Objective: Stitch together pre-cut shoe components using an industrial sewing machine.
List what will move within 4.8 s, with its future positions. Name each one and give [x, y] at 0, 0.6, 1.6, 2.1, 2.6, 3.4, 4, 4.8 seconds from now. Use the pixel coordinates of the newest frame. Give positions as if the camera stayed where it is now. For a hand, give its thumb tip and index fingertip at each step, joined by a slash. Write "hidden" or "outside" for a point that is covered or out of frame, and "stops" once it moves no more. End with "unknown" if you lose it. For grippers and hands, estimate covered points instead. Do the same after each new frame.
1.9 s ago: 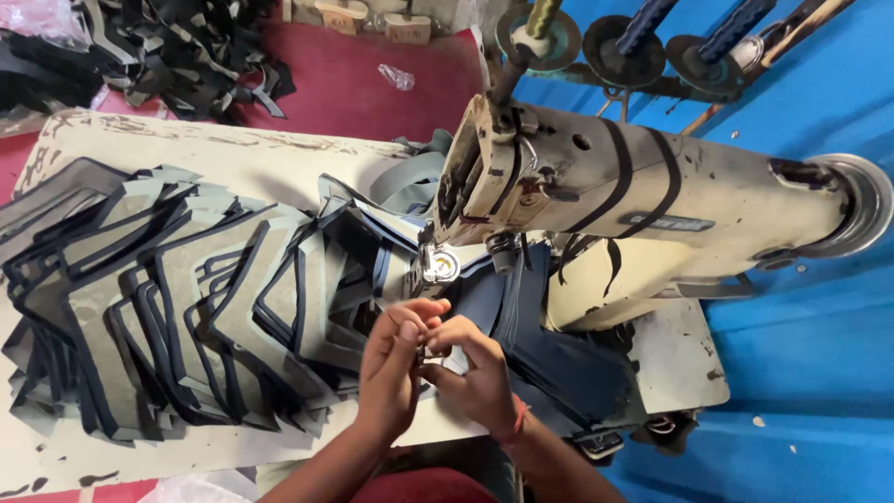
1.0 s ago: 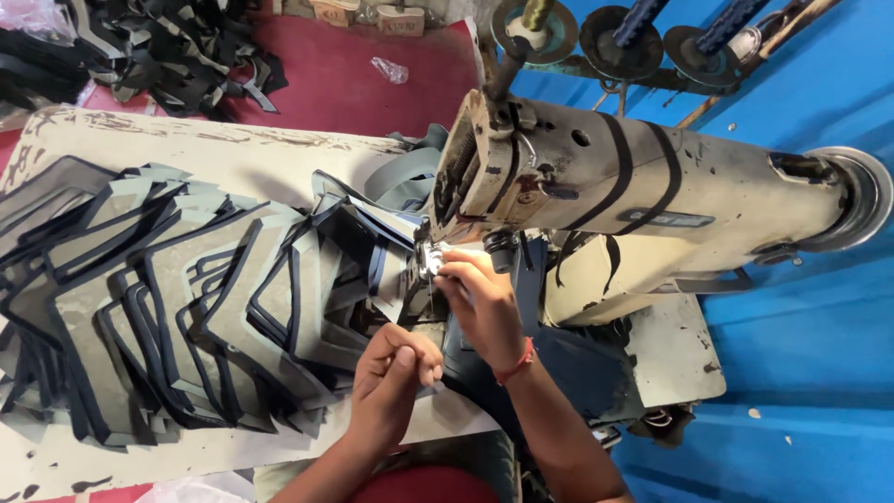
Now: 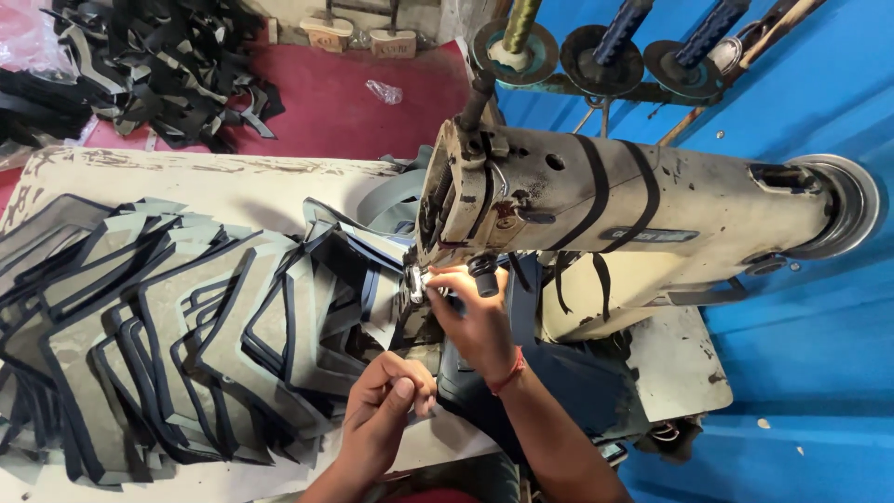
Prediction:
left hand: [407, 384]/[417, 389] [408, 357]/[411, 348] [426, 295]/[399, 321] [489, 411]/[481, 385] [425, 296]/[395, 265] [418, 326]/[404, 323] [417, 322]/[409, 324] [424, 340]/[424, 323]
right hand: [432, 291]/[436, 280] [469, 317]/[464, 324] [433, 330]/[443, 324] [469, 457]/[467, 440] outside/[543, 502] [833, 158]/[812, 181] [864, 238]/[843, 229] [609, 323]/[643, 308]

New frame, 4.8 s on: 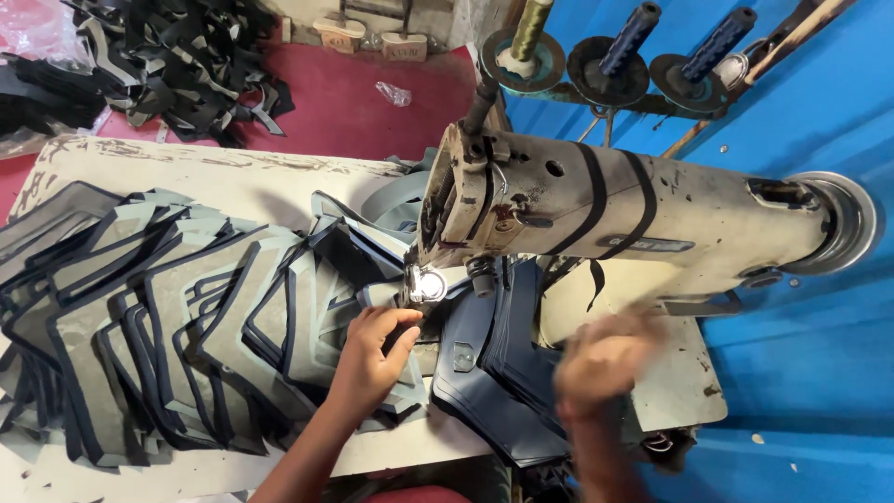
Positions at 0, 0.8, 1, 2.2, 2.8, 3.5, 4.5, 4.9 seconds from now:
metal bobbin cover: [464, 359] hidden hidden [431, 272] [425, 291] stops
grey and navy layered shoe piece: [379, 295] [379, 295] [379, 295] [376, 316] [375, 326] [390, 310] [395, 299] [398, 298]
left hand: [416, 335]/[417, 319] [404, 312]/[403, 314] [398, 304]/[393, 301] [364, 310]/[386, 303] [373, 326]/[385, 316] [389, 290]/[401, 284] [392, 282]/[404, 276] [385, 326]/[380, 326]
right hand: [601, 324]/[635, 310] [413, 340]/[419, 334] [430, 364]/[436, 348] [450, 263]/[454, 276] [435, 264]/[432, 261] [420, 311]/[415, 297] [440, 302]/[444, 299] [420, 348]/[413, 357]

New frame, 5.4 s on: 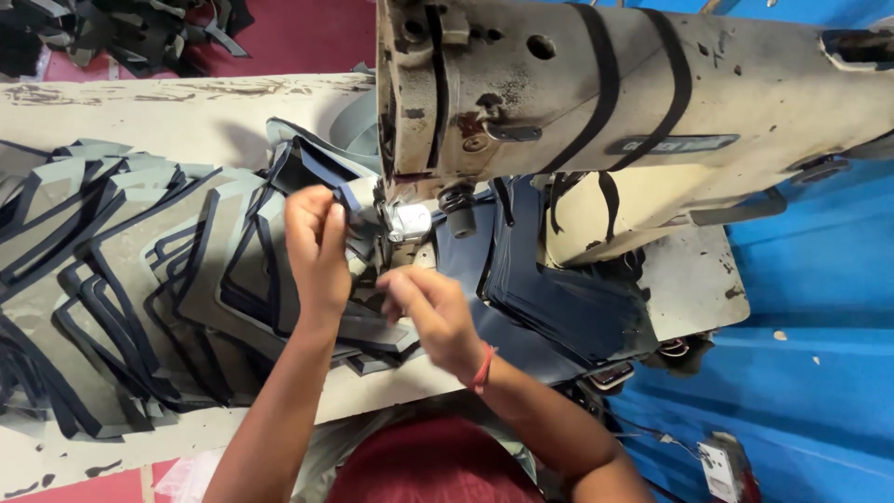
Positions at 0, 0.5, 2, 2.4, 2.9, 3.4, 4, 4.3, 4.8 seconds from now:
grey and navy layered shoe piece: [358, 203] [352, 185] [371, 187] stops
navy V-shaped shoe piece: [471, 300] [456, 307] [447, 363] [444, 437] [354, 363] [344, 361] [357, 434] [396, 446] [384, 436]
grey V-shaped shoe piece: [356, 331] [356, 331] [356, 331] [356, 331] [325, 333] [327, 338] [355, 397] [405, 395] [395, 382]
left hand: [336, 207]/[336, 199] [363, 179]/[367, 167] [412, 389]/[425, 368] [412, 457]/[423, 444] [306, 330]/[345, 317] [327, 342]/[347, 326] [318, 289]/[335, 281] [398, 286]/[398, 263] [392, 267]/[396, 253]
right hand: [401, 281]/[384, 287] [443, 325]/[449, 309] [396, 328]/[399, 317] [385, 328]/[376, 303] [389, 372]/[371, 341] [376, 371]/[367, 332] [402, 400]/[403, 408] [438, 412]/[435, 421] [429, 404]/[426, 412]

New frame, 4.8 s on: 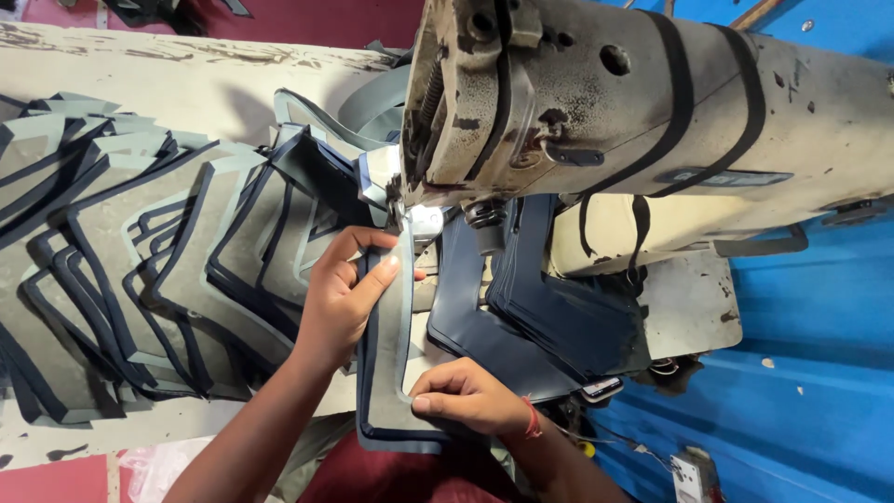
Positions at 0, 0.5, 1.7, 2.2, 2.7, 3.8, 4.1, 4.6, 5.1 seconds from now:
navy V-shaped shoe piece: [369, 433] [370, 389] [371, 242] [364, 230] [348, 188] [336, 160] stops
grey V-shaped shoe piece: [387, 384] [390, 347] [397, 258] [389, 245] [374, 196] [356, 151] stops
navy V-shaped shoe piece: [458, 321] [458, 321] [458, 321] [458, 321] [458, 321] [446, 324] [455, 313] [370, 349] [393, 439]
left hand: [392, 262]/[396, 246] [382, 284]/[403, 281] [380, 187]/[383, 176] [369, 260]/[361, 262] [360, 242]/[356, 246] [404, 323]/[410, 315] [438, 351]/[440, 325] [367, 360]/[373, 337] [383, 441]/[390, 422]
right hand: [419, 405]/[415, 412] [426, 371]/[421, 380] [402, 252]/[408, 260] [403, 258]/[398, 262] [405, 254]/[398, 266] [447, 320]/[449, 315] [473, 301]/[468, 303] [373, 329]/[373, 331] [378, 317]/[355, 293]

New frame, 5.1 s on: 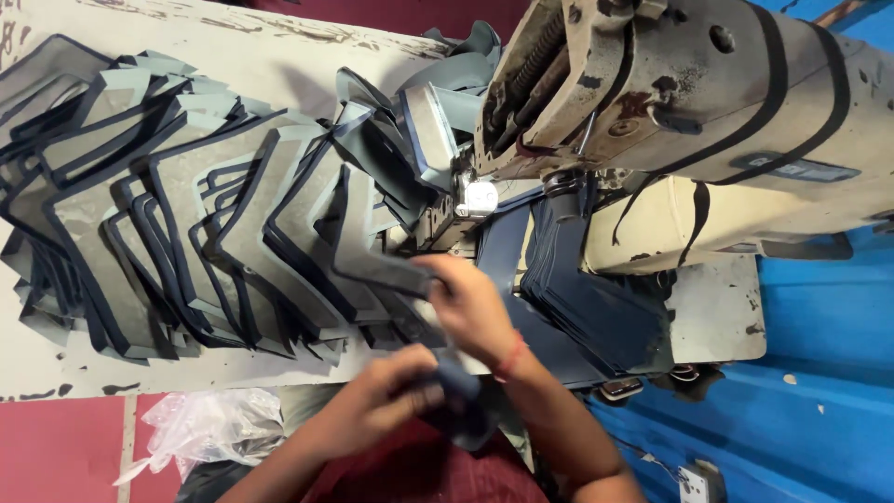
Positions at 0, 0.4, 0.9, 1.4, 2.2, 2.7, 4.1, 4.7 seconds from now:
navy V-shaped shoe piece: [458, 394] [370, 340] [367, 318] [387, 394] [424, 398] [421, 350] [422, 208] [415, 175]
grey V-shaped shoe piece: [356, 261] [387, 319] [384, 304] [402, 364] [440, 361] [441, 319] [448, 226] [440, 179]
left hand: [439, 401]/[445, 385] [357, 272]/[391, 268] [375, 290]/[389, 284] [384, 240]/[390, 225] [455, 230]/[447, 207] [445, 251]/[455, 243] [428, 224]/[425, 215] [423, 237]/[417, 235]
right hand: [433, 289]/[414, 264] [470, 348]/[439, 329] [431, 315]/[427, 282] [440, 367]/[440, 374] [466, 376]/[462, 389] [475, 339]/[471, 351] [469, 235]/[462, 235] [467, 231]/[458, 236]

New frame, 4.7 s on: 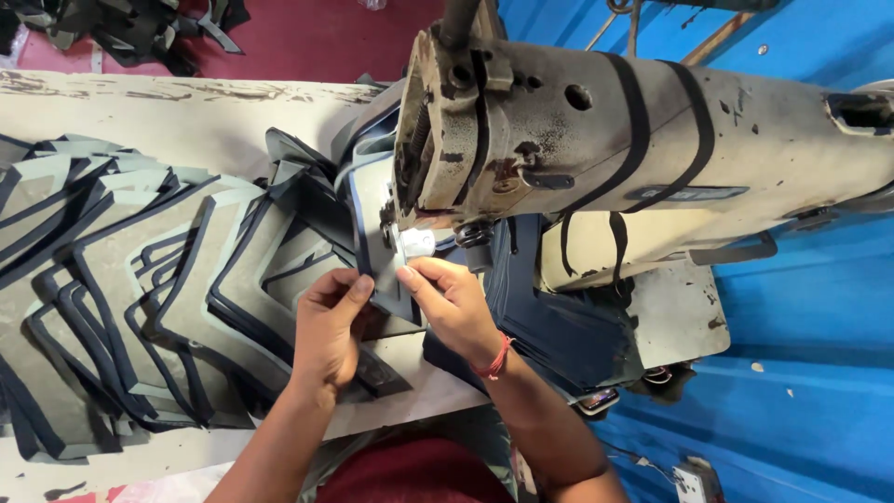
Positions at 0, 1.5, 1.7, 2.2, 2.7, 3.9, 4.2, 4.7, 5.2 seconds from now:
navy V-shaped shoe piece: [351, 224] [338, 175] stops
grey V-shaped shoe piece: [376, 224] [358, 167] stops
navy V-shaped shoe piece: [444, 356] [382, 351] [422, 451] [393, 411] [299, 383] [380, 457] [381, 451] [363, 435] [370, 384]
grey V-shaped shoe piece: [291, 302] [291, 302] [291, 302] [295, 305] [328, 353] [396, 423] [400, 417] [383, 405] [390, 355]
left hand: [365, 283]/[360, 281] [381, 373]/[389, 356] [393, 472]/[410, 459] [380, 455]/[390, 442] [306, 335]/[330, 323] [382, 289]/[383, 266] [395, 274]/[410, 265] [381, 263]/[387, 253] [387, 303]/[402, 295]
right hand: [402, 274]/[396, 279] [390, 357]/[386, 356] [306, 338]/[311, 312] [389, 333]/[366, 308] [418, 375]/[391, 358] [431, 429]/[434, 442] [430, 428]/[434, 441] [418, 416]/[418, 429] [436, 366]/[433, 380]

